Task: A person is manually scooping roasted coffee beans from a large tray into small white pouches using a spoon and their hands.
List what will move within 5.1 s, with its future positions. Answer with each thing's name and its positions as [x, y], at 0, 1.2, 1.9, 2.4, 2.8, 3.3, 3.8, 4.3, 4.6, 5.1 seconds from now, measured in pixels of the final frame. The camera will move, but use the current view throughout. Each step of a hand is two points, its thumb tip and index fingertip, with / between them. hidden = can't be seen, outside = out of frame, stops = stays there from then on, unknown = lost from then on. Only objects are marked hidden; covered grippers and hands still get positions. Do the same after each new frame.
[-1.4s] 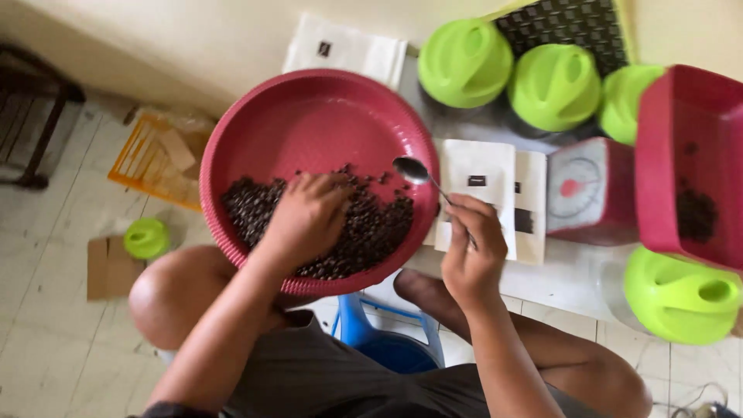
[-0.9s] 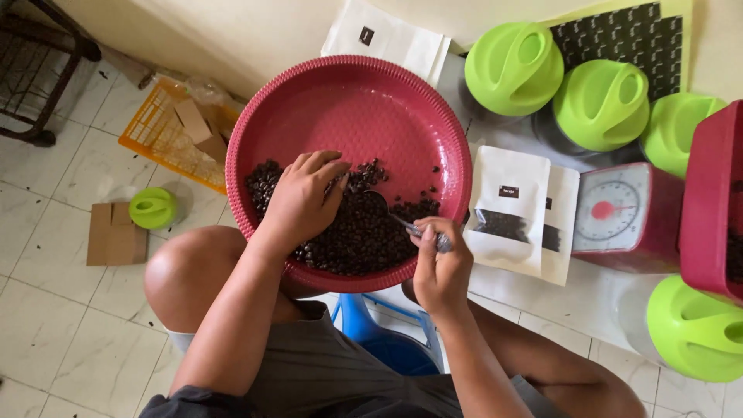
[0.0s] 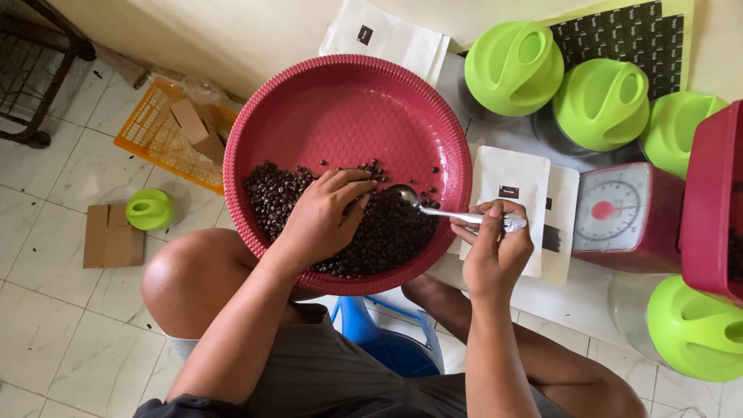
metal spoon: [447, 214] [456, 213] [467, 216] [540, 233] outside outside [603, 261] [439, 182] [412, 223] [444, 207]
left hand: [367, 197]/[376, 185] [372, 200]/[381, 184] [378, 203]/[389, 189] [423, 220]/[439, 202] [584, 251]/[623, 219] [686, 286]/[742, 245] [455, 237]/[470, 212] [339, 189]/[336, 165] [335, 190]/[332, 167] [354, 204]/[363, 182]
right hand: [493, 208]/[485, 203] [502, 205]/[493, 201] [516, 208]/[505, 204] [625, 240]/[611, 234] outside outside [662, 317]/[644, 290] [455, 199]/[446, 198] [443, 213]/[428, 217] [497, 202]/[484, 203]

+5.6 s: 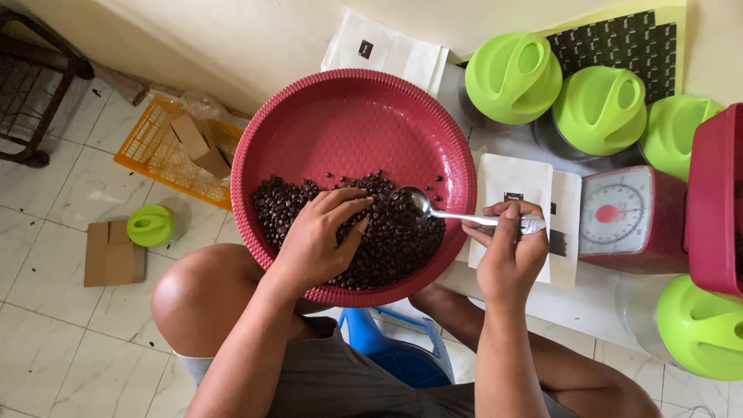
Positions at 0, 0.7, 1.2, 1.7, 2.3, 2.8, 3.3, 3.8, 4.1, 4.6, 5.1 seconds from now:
metal spoon: [462, 217] [474, 218] [483, 218] [508, 227] outside outside outside [698, 296] [496, 204] [460, 215] [500, 209]
left hand: [364, 220]/[373, 200] [369, 222]/[378, 203] [370, 221]/[380, 204] [394, 230]/[405, 215] [576, 260]/[598, 226] [730, 282]/outside [712, 276]/outside [527, 235]/[543, 215] [391, 197]/[399, 181] [376, 195]/[385, 176] [383, 198]/[394, 181]
right hand: [514, 209]/[501, 208] [529, 209]/[517, 209] [543, 210]/[532, 209] [573, 222]/[561, 219] outside outside outside outside [516, 234]/[505, 228] [494, 220]/[484, 216] [548, 218]/[540, 210]

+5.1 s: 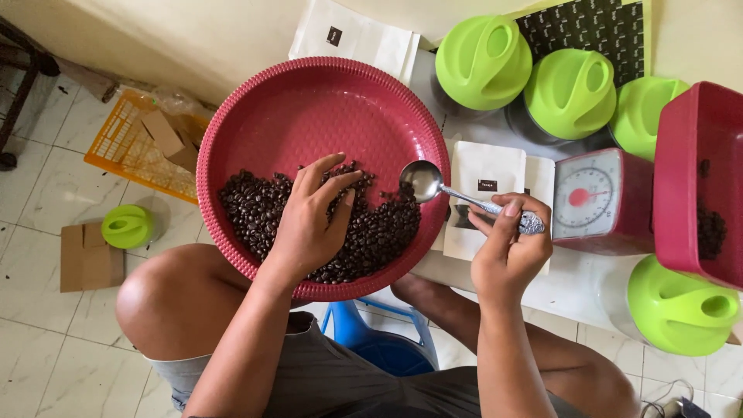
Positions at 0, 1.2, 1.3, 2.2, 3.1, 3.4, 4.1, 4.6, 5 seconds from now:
metal spoon: [467, 199] outside outside [499, 226] [497, 208] [471, 199] [401, 178] stops
left hand: [349, 192]/[360, 173] [503, 273]/[525, 259] [531, 280]/[551, 265] [362, 203]/[367, 183] [378, 208]/[382, 193] [358, 209]/[356, 196] [336, 184]/[337, 163] [333, 209]/[338, 191] [330, 212]/[333, 199]
right hand: [512, 206]/[506, 199] outside outside [512, 245]/[492, 236] [503, 236]/[490, 228] [482, 211]/[472, 205] [346, 203]/[348, 177] [361, 223]/[361, 206] [367, 220]/[369, 205]

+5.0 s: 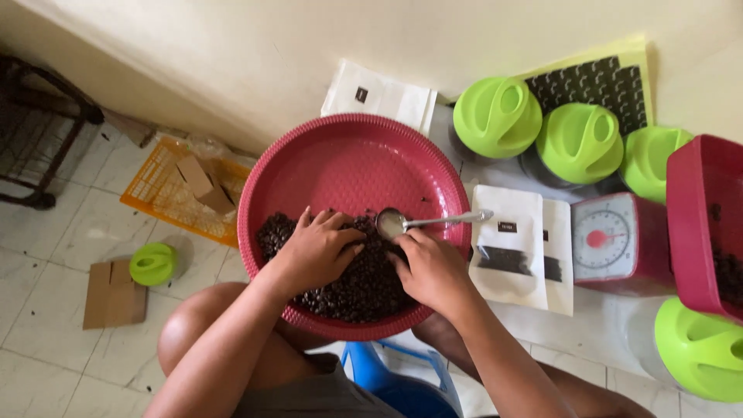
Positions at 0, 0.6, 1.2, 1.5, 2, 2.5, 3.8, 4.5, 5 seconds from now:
white pouch with black label: [380, 99] [380, 99] [378, 98] [377, 98] [369, 91] [366, 71] [367, 190] [374, 160] [374, 156]
left hand: [360, 251]/[362, 239] [352, 112]/[351, 93] [336, 108]/[324, 94] [332, 106]/[323, 89] [320, 89]/[313, 89] [323, 49]/[317, 47] [351, 185]/[355, 185] [390, 206]/[412, 188] [384, 214]/[333, 135]
right hand: [395, 259]/[395, 245] [388, 118]/[408, 103] [389, 119]/[415, 108] [394, 122]/[423, 101] [394, 125]/[422, 89] [402, 110]/[418, 81] [380, 210]/[370, 185] [403, 215]/[393, 182] [395, 203]/[379, 189]

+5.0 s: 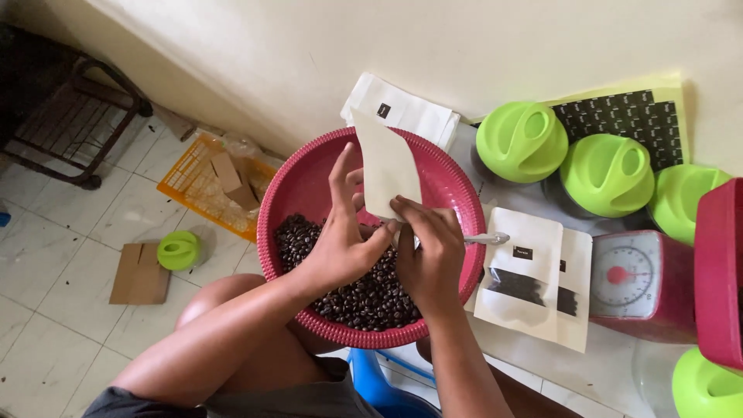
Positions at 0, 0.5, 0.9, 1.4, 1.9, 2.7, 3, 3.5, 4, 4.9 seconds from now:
white pouch with black label: [388, 168] [390, 178] [403, 188] [418, 196] [426, 227] [422, 214] [413, 208] [350, 206] [363, 212] [372, 228]
left hand: [392, 225]/[350, 145] [377, 214]/[357, 156] [388, 218]/[378, 177] [417, 249]/[402, 186] [410, 250]/[414, 172] [384, 233]/[386, 158] [384, 223]/[389, 152] [313, 176]/[349, 160] [327, 194]/[354, 160] [361, 209]/[375, 168]
right hand: [406, 216]/[390, 201] [388, 219]/[384, 216] [424, 214]/[426, 213] [432, 229]/[433, 193] [458, 234]/[475, 206] [474, 237]/[478, 215] [434, 240]/[440, 219] [392, 263]/[372, 234] [372, 265]/[369, 237] [371, 302]/[387, 245]

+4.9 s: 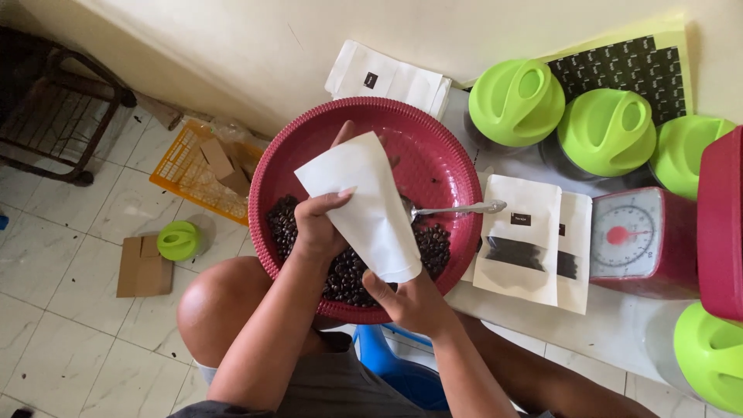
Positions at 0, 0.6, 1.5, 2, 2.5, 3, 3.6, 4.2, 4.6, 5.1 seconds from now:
white pouch with black label: [362, 204] [399, 179] [383, 213] [402, 215] [407, 206] [510, 237] [671, 280] [586, 240] [370, 189] [371, 196]
red rectangular scale tray: [723, 224] [723, 224] [723, 224] [723, 224] [723, 224] [723, 224] outside outside [534, 172] [506, 141]
left hand: [349, 185]/[362, 142] [344, 159]/[319, 141] [407, 228]/[373, 171] [414, 233]/[389, 175] [404, 224]/[391, 172] [512, 268]/[513, 168] [668, 345]/[694, 225] [601, 309]/[595, 181] [402, 240]/[348, 135] [395, 241]/[357, 145]
right hand: [366, 279]/[379, 221] [378, 252]/[420, 215] [395, 232]/[397, 209] [396, 244]/[409, 208] [400, 271]/[392, 224] [645, 321]/[650, 278] outside outside [600, 198]/[610, 146] [532, 179]/[576, 139]

